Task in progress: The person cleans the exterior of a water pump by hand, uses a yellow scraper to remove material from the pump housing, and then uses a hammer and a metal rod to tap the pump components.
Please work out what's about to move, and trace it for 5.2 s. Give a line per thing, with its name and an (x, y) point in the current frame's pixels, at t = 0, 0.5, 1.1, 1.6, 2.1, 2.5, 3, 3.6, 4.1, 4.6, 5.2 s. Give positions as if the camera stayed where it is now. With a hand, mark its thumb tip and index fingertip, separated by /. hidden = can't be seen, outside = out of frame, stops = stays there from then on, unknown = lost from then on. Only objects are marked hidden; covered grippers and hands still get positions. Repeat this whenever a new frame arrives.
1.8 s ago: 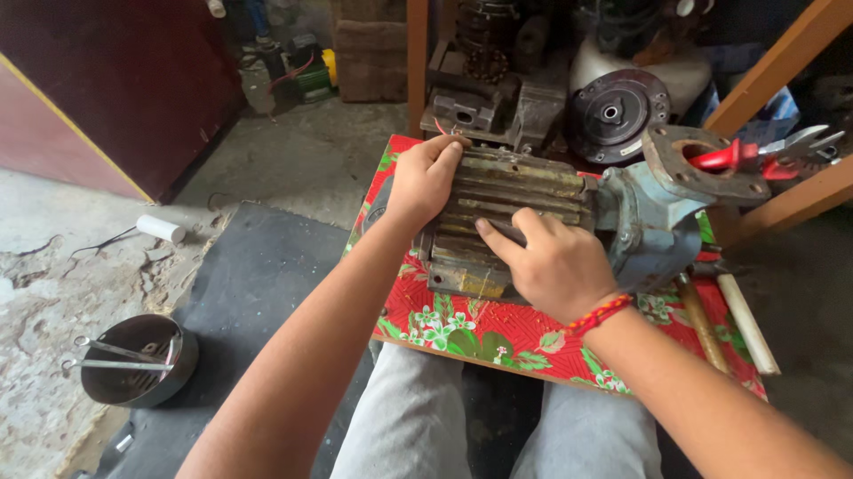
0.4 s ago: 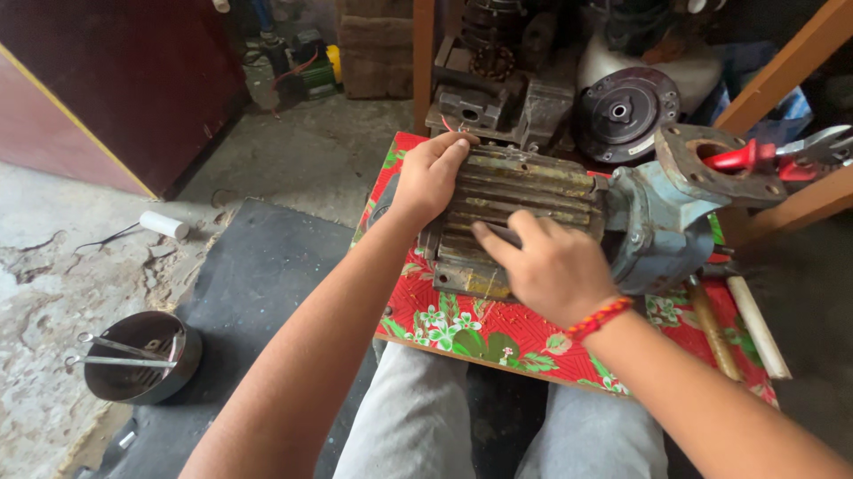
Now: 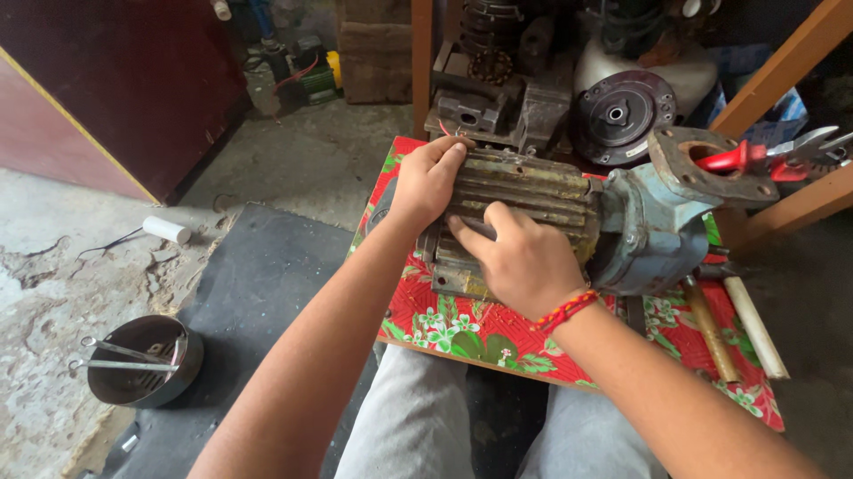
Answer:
metal scraper with yellow handle: (480, 229) (508, 246) (509, 234) (530, 236) (520, 235) (510, 231) (542, 235) (526, 228) (507, 228) (511, 227) (514, 228)
right hand: (483, 248)/(451, 224) (509, 265)/(477, 246) (507, 253)/(482, 242) (529, 253)/(499, 240) (521, 256)/(492, 243) (510, 251)/(486, 244) (541, 257)/(518, 243) (527, 248)/(506, 239) (504, 250)/(485, 240) (507, 248)/(488, 238) (512, 249)/(494, 238)

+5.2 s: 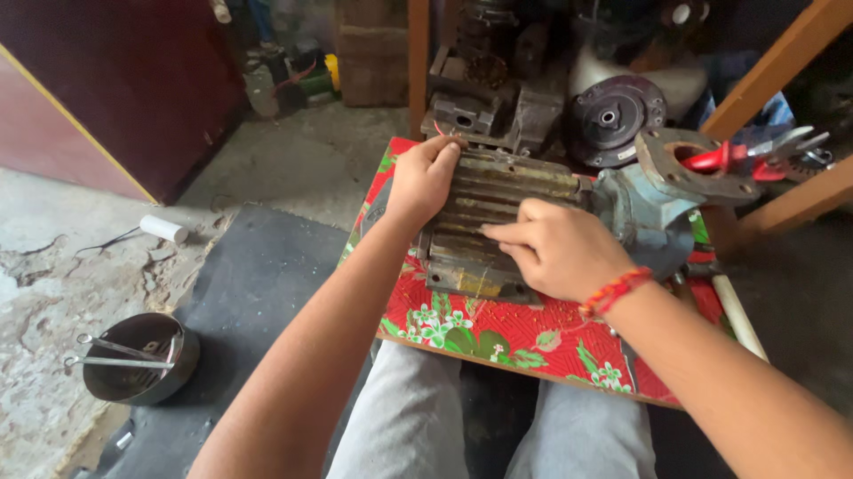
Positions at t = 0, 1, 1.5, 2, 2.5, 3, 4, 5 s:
metal scraper with yellow handle: (507, 226) (504, 238) (520, 249) (492, 232) (497, 234) (491, 238) (489, 238) (499, 249)
right hand: (504, 247)/(487, 237) (509, 256)/(475, 240) (522, 269)/(489, 242) (496, 254)/(465, 228) (502, 255)/(470, 238) (498, 262)/(465, 241) (500, 263)/(464, 236) (499, 270)/(469, 246)

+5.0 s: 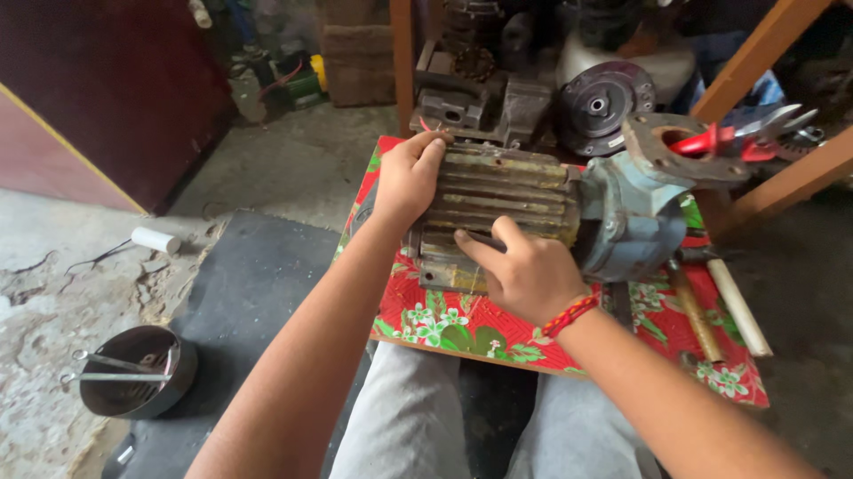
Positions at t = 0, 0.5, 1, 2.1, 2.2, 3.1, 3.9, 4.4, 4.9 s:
metal scraper with yellow handle: (486, 241) (543, 259) (533, 244) (583, 236) (589, 234) (580, 236) (575, 237) (579, 237) (583, 236)
right hand: (488, 262)/(457, 239) (533, 266)/(541, 237) (547, 244)/(552, 238) (594, 252)/(568, 235) (592, 249)/(563, 231) (583, 251)/(557, 234) (562, 262)/(546, 237) (586, 256)/(553, 233) (588, 252)/(557, 232)

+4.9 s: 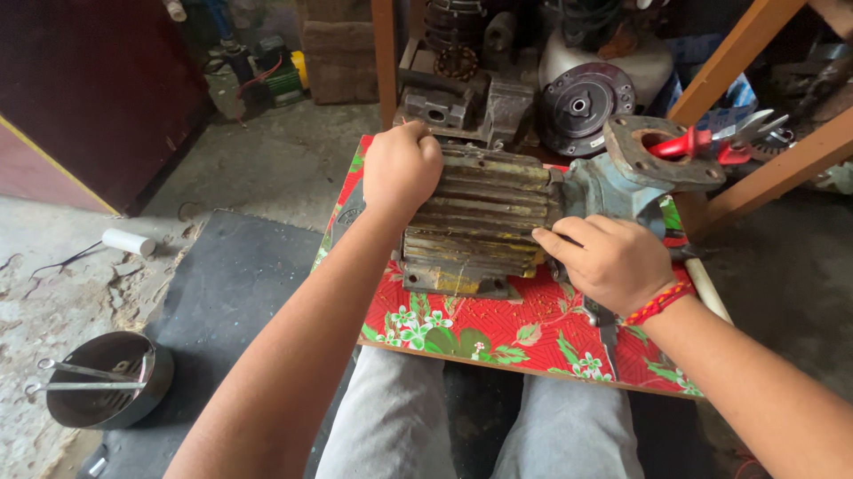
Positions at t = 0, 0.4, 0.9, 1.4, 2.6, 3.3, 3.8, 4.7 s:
metal scraper with yellow handle: (564, 238) (559, 237) (555, 234) hidden (506, 153) (504, 157) (503, 175) (566, 241)
left hand: (424, 137)/(429, 137) (423, 137)/(429, 138) (423, 140)/(430, 138) (436, 136)/(441, 136) (433, 142)/(435, 142) (448, 142)/(449, 140) (458, 145)/(446, 144) (481, 145)/(441, 137)
right hand: (569, 254)/(539, 234) (563, 253)/(533, 235) (557, 254)/(528, 233) (405, 312)/(409, 308) (498, 155)/(512, 163) (489, 159)/(515, 164) (490, 187)/(509, 158) (558, 253)/(530, 238)

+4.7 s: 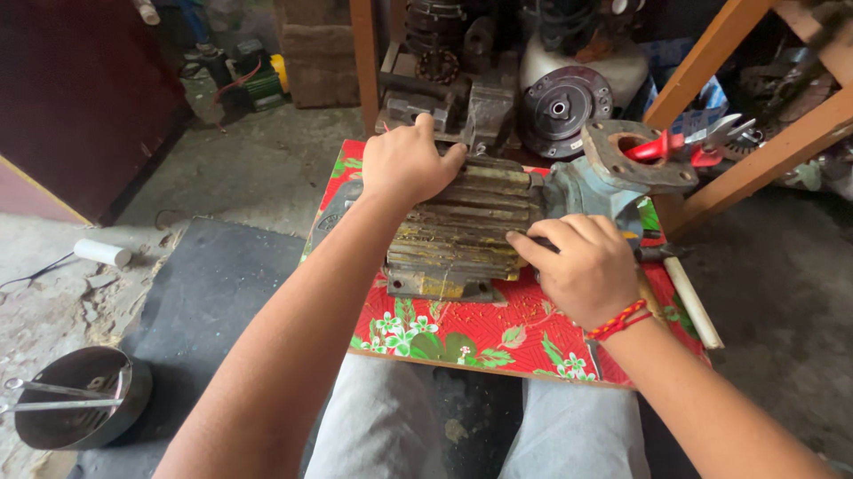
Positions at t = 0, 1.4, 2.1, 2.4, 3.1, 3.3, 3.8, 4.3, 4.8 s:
metal scraper with yellow handle: (545, 243) (527, 239) (469, 252) (536, 251) (482, 236) (512, 241) (463, 235) (489, 238) (516, 240)
right hand: (538, 255)/(510, 241) (488, 254)/(472, 238) (461, 263)/(430, 252) (527, 260)/(500, 245) (446, 245)/(428, 237) (487, 253)/(467, 240) (424, 245)/(409, 235) (447, 240)/(433, 232) (487, 246)/(472, 235)

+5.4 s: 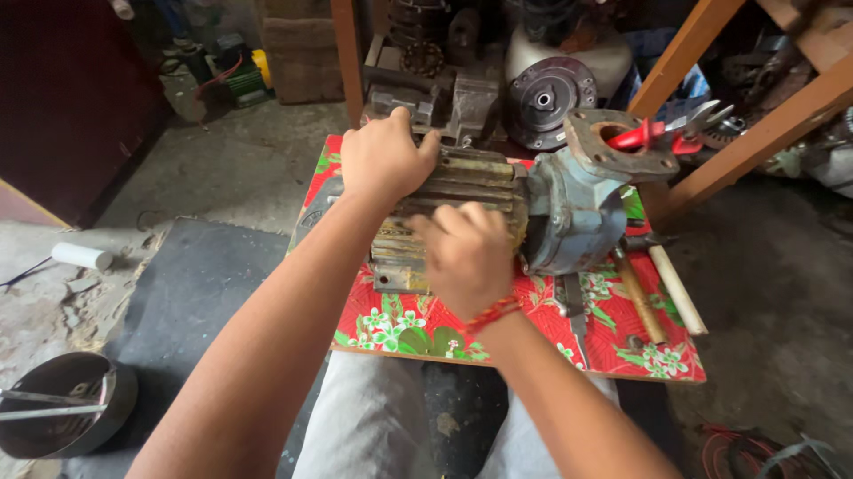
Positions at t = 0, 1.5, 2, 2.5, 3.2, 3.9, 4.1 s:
metal scraper with yellow handle: (461, 230) (445, 230) (453, 232) (467, 233) (435, 231) (438, 232) (449, 231)
right hand: (426, 234)/(413, 227) (397, 236)/(398, 243) (405, 234)/(398, 226) (432, 240)/(416, 229) (393, 241)/(379, 229) (392, 246)/(376, 233) (405, 241)/(391, 231)

